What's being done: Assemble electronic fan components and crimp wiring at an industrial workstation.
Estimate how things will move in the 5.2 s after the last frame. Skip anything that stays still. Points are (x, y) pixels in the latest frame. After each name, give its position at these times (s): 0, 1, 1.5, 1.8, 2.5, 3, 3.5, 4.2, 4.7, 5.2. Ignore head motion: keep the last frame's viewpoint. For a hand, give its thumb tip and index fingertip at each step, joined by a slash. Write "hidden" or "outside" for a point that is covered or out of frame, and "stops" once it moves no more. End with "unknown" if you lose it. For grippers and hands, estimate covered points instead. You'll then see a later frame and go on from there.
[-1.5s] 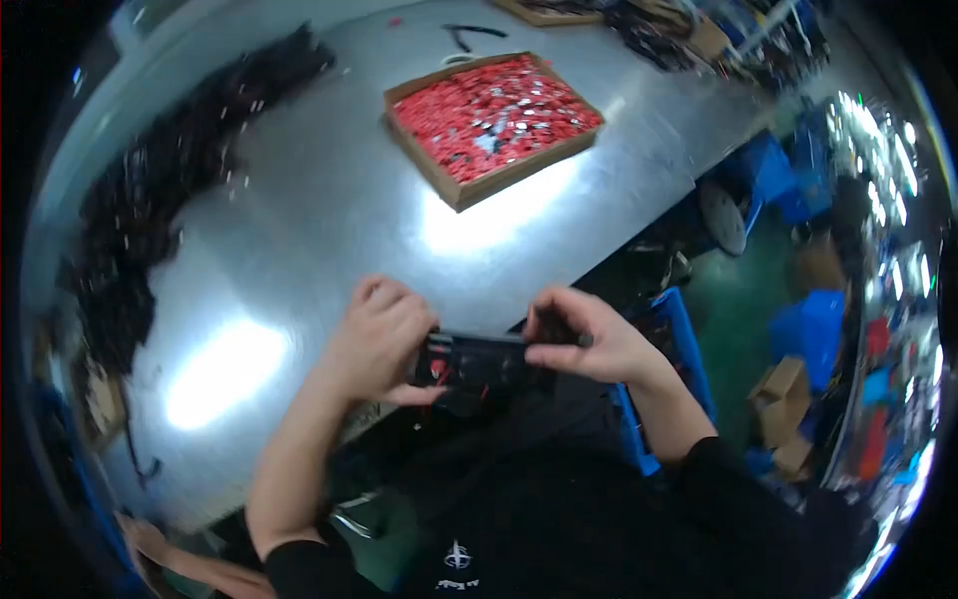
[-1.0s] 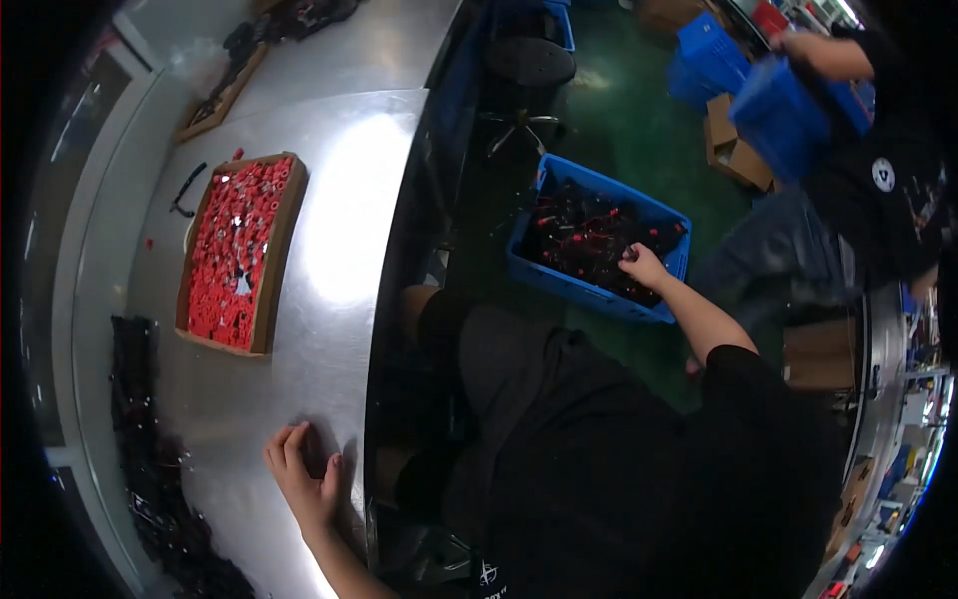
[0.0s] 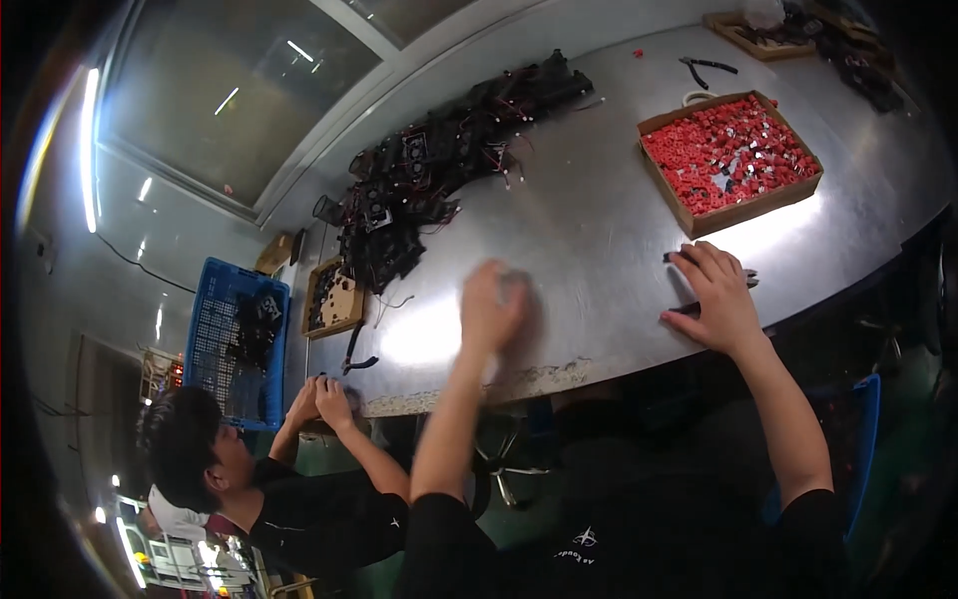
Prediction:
black fan housing with wires: hidden (407, 206) (504, 202) (471, 220) (467, 211) (474, 191) (478, 202) (536, 197) (517, 219) (543, 233)
black-handled cutting pliers: (718, 282) (718, 282) (728, 272) (745, 270) stops
small red plastic clip: hidden hidden hidden hidden hidden hidden hidden (725, 169) (590, 215) (571, 214)
left hand: (517, 284)/(501, 263) (398, 241)/(403, 223) (468, 222)/(494, 213) (450, 221)/(459, 212) (453, 223)/(469, 204) (459, 217)/(473, 200) (461, 225)/(476, 213) (521, 213)/(521, 193) (489, 215)/(532, 197) (530, 243)/(531, 200)
right hand: (671, 314)/(679, 257) (664, 314)/(674, 272) (718, 306)/(711, 287) (593, 382)/(573, 326) (500, 448)/(498, 376) (533, 482)/(537, 476) (549, 475)/(531, 460) (736, 172)/(728, 164) (592, 217)/(586, 204) (578, 220)/(576, 207)

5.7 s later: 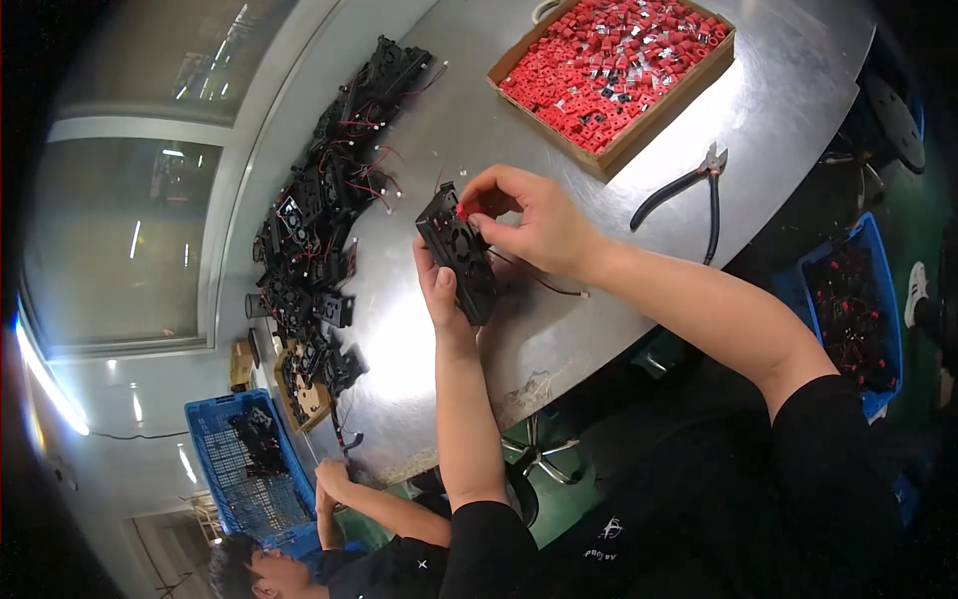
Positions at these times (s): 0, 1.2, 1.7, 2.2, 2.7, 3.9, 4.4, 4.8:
black fan housing with wires: (457, 255) (464, 266) (471, 275) (482, 282) (562, 289) (572, 282) (570, 295) (568, 298)
small red plastic clip: (463, 211) (470, 218) (475, 222) (490, 226) (570, 253) (594, 256) (592, 268) (590, 278)
left hand: (441, 273)/(434, 218) (435, 271)/(462, 229) (441, 272)/(463, 229) (470, 273)/(472, 231) (587, 308)/(555, 239) (586, 306)/(583, 239) (589, 318)/(601, 267) (565, 269)/(549, 272)
right hand: (474, 222)/(468, 202) (476, 229)/(475, 211) (479, 233)/(477, 217) (499, 235)/(498, 223) (595, 279)/(575, 254) (612, 300)/(602, 228) (615, 318)/(601, 246) (609, 319)/(596, 251)

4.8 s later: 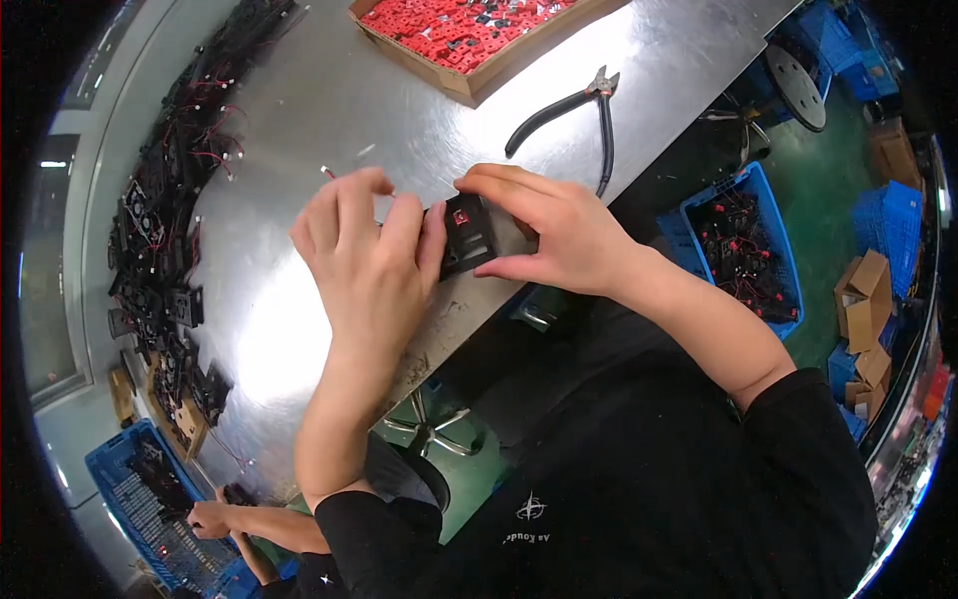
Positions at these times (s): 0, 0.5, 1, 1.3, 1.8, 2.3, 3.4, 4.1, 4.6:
black fan housing with wires: (434, 244) (423, 238) (429, 228) (431, 227) (425, 226) stops
small red plastic clip: (460, 217) (462, 209) (472, 200) (473, 193) (465, 190) (457, 191) (461, 193) hidden hidden
small red plastic clip: hidden hidden hidden hidden (453, 51) (653, 86) (649, 93) (454, 189) (456, 188)
left hand: (428, 208)/(408, 214) (492, 255)/(454, 171) (496, 244)/(436, 194) (503, 242)/(439, 199) (491, 243)/(429, 201) (480, 241)/(423, 200) (479, 244)/(426, 195) (482, 235)/(428, 194) (481, 233)/(426, 192)
right hand: (487, 266)/(465, 183) (498, 256)/(463, 172) (521, 239)/(471, 162) (487, 43)/(470, 24) (459, 48)/(459, 40) (662, 82)/(665, 77) (663, 100)/(662, 88) (471, 192)/(459, 181) (473, 192)/(459, 180)

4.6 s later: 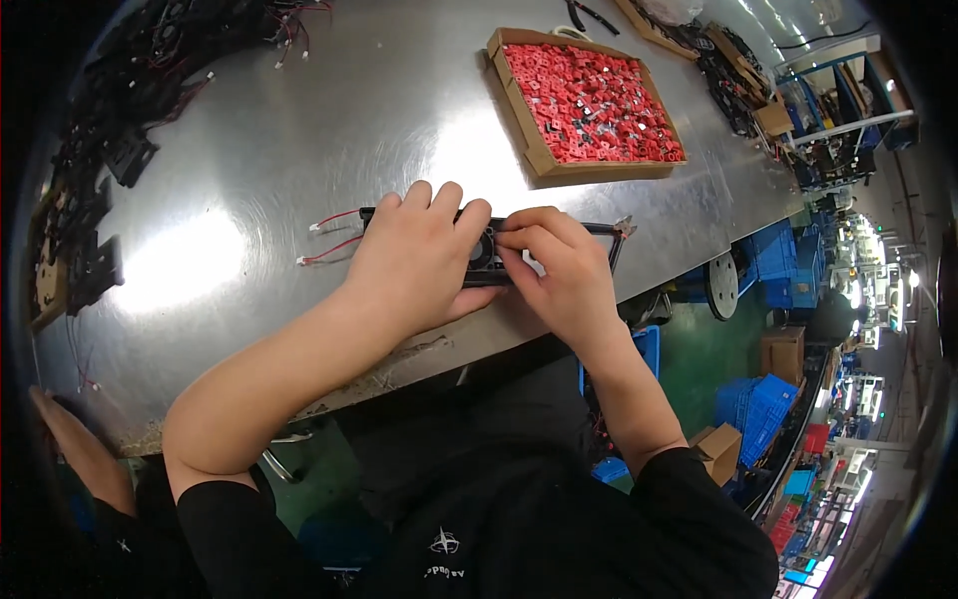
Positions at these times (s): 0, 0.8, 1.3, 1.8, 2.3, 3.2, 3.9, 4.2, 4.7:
black-handled cutting pliers: (606, 237) (606, 237) (622, 291) (545, 181) (534, 186) (521, 195) (531, 213) (537, 173) (564, 192)
small red plastic clip: (498, 240) (491, 230) stops
left hand: (485, 286)/(468, 225) (473, 273)/(460, 211) (478, 268)/(461, 206) (495, 272)/(464, 203) (495, 272)/(467, 206) (491, 270)/(465, 203) (494, 271)/(459, 208) (485, 264)/(448, 203) (482, 262)/(449, 206)
right hand: (508, 251)/(508, 235) (566, 309)/(564, 228) (603, 320)/(615, 262) (596, 128)/(558, 81) (576, 122)/(536, 90) (550, 153)/(528, 106) (582, 172)/(491, 165) (613, 103)/(519, 96) (634, 182)/(559, 167)

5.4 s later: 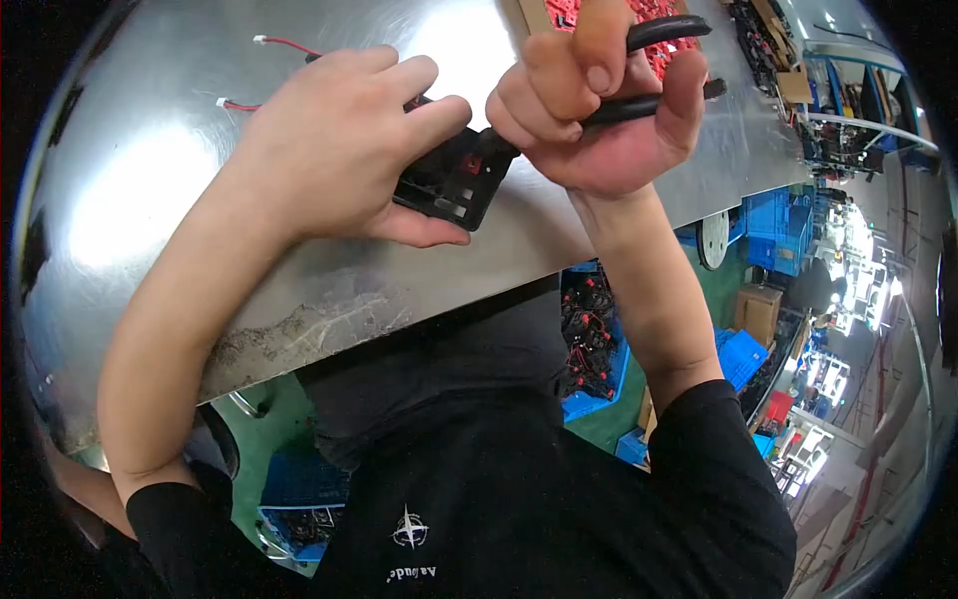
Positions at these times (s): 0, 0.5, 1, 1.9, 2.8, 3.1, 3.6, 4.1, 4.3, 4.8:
black-handled cutting pliers: (587, 97) (580, 78) (592, 74) (574, 126) (557, 211) (602, 166) (584, 157) (570, 136) (541, 129) (567, 139)
small red plastic clip: (472, 165) (474, 172) (470, 167) (489, 154) (485, 155) (486, 147) (485, 149) (488, 149) hidden hidden
left hand: (437, 216)/(431, 120) (444, 226)/(437, 129) (433, 226)/(438, 131) (470, 214)/(451, 123) (475, 204)/(432, 127) (478, 207)/(437, 124) (470, 206)/(438, 122) (470, 207)/(441, 121) (474, 205)/(438, 124) (460, 196)/(425, 84)
right hand: (725, 40)/(581, 80) (718, 34)/(557, 98) (672, 35)/(504, 87) (764, 180)/outside (656, 315)/(616, 151) (769, 229)/(689, 74) (764, 192)/(638, 66) (766, 147)/(598, 31) (729, 103)/(518, 19) (741, 116)/(569, 96)

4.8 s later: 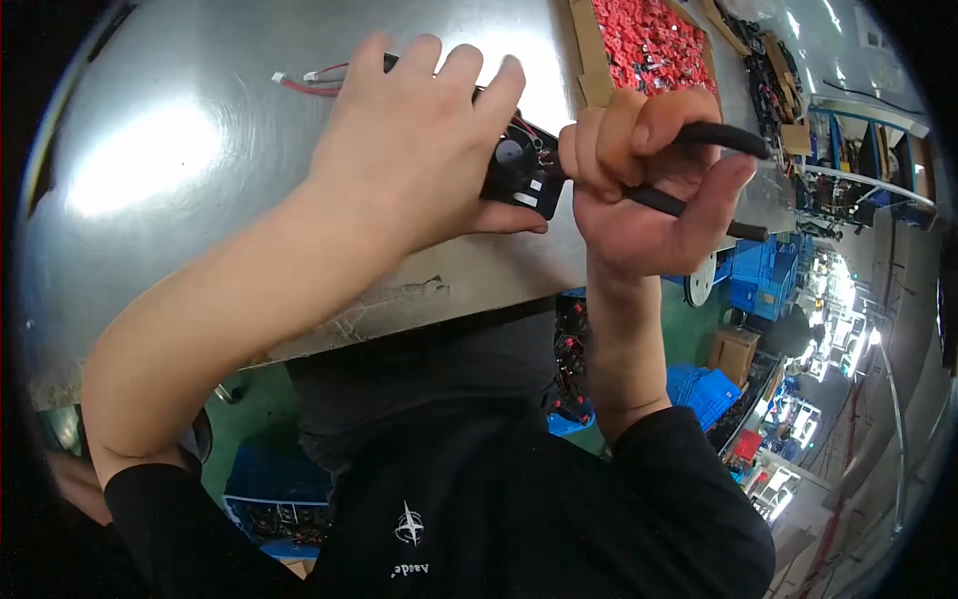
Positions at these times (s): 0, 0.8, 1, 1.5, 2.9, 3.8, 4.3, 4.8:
black-handled cutting pliers: (636, 168) (634, 78) (652, 68) (641, 190) (650, 153) (653, 160) (641, 152) (649, 155)
left hand: (502, 202)/(494, 92) (498, 218)/(524, 107) (497, 210)/(480, 99) (498, 201)/(495, 111) (497, 205)/(495, 127) (503, 202)/(489, 125) (508, 201)/(490, 128) (495, 198)/(495, 112)
right hand: (771, 172)/(645, 134) (720, 31)/(556, 145) (765, 47)/(598, 84) (768, 317)/(670, 144) (779, 188)/(652, 105) (781, 217)/(688, 83) (762, 181)/(646, 69) (768, 174)/(635, 99)

